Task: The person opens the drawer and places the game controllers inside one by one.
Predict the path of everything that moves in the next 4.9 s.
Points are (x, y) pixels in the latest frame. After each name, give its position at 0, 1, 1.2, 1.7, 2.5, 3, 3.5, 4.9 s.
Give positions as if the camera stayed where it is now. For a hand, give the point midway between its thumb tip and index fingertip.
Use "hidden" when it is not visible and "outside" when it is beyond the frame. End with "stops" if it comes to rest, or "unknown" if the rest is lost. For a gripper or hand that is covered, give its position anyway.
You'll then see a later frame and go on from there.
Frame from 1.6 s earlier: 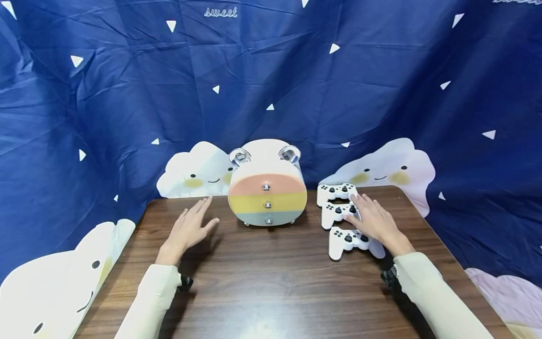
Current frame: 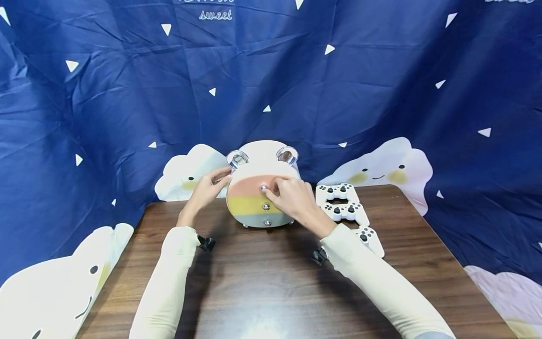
pink drawer: (263, 186) (263, 190) (263, 191) (264, 198) (264, 205) (265, 208) stops
right hand: (276, 191) (273, 198) (273, 201) (272, 211) (275, 222) (276, 227) (275, 231) (351, 225)

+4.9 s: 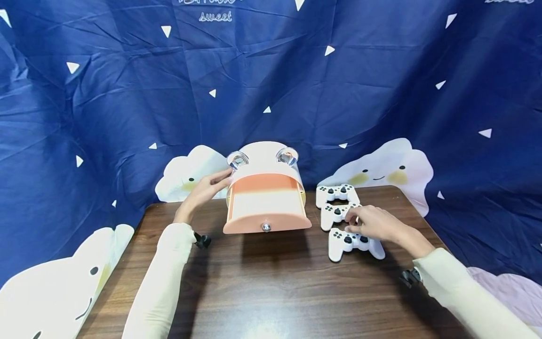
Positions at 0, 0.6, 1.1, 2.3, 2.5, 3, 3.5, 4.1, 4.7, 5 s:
white game controller: (356, 241) (355, 240) (356, 241) (356, 240) (358, 238) (357, 226) (357, 212) (348, 195) (336, 182) (328, 180)
right hand: (351, 226) (347, 238) (354, 244) (356, 245) (356, 241) (356, 229) (352, 212) (344, 195) (333, 184) (325, 180)

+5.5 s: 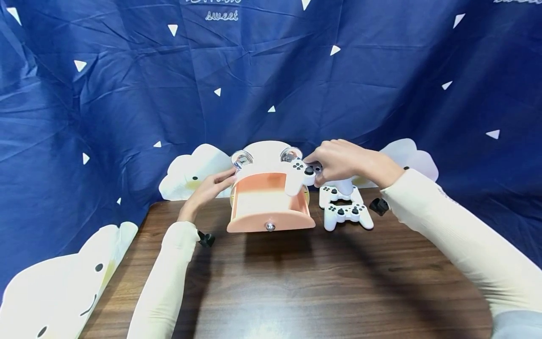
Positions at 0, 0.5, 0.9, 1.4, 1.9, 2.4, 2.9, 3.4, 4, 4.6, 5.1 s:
white game controller: (318, 173) (301, 175) (289, 179) (276, 186) (272, 196) (270, 197) (270, 197) (273, 196) (270, 192) stops
right hand: (316, 177) (308, 180) (296, 182) (281, 190) (277, 199) (275, 200) (272, 199) (276, 198) (282, 184) (292, 194) (289, 218)

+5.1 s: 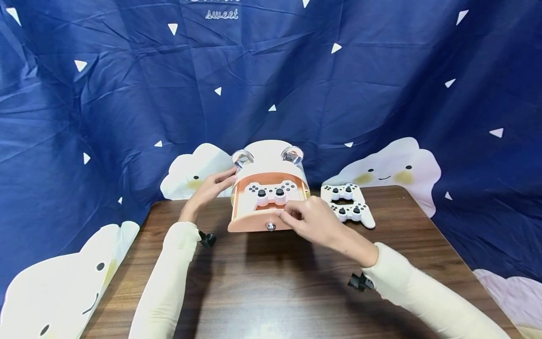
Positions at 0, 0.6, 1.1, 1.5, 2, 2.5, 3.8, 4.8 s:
pink drawer: (270, 211) (271, 211) (271, 211) (271, 210) (272, 207) (270, 200) (269, 185) (269, 186)
right hand: (290, 218) (277, 236) (274, 230) (274, 226) (275, 220) (272, 211) (271, 189) (279, 204)

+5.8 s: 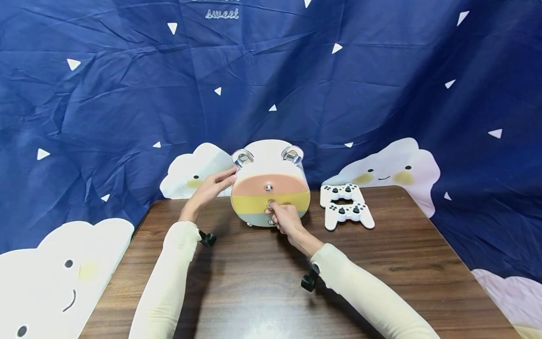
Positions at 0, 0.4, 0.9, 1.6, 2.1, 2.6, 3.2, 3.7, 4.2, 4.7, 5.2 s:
yellow drawer: (270, 203) (270, 204) (271, 207) (271, 213) (272, 218) (272, 222) stops
right hand: (273, 207) (274, 208) (275, 213) (276, 227) (277, 237) (275, 243) (276, 248) (277, 248) (290, 247) (320, 242) (346, 220)

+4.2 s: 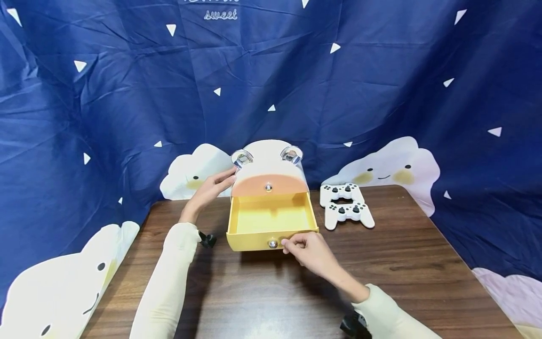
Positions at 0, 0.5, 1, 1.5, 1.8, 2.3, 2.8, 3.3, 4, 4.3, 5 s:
right hand: (289, 247) (319, 242) (345, 219) (350, 207) (354, 206) (353, 208) (350, 211) (350, 214) (349, 215) (350, 215) (350, 210)

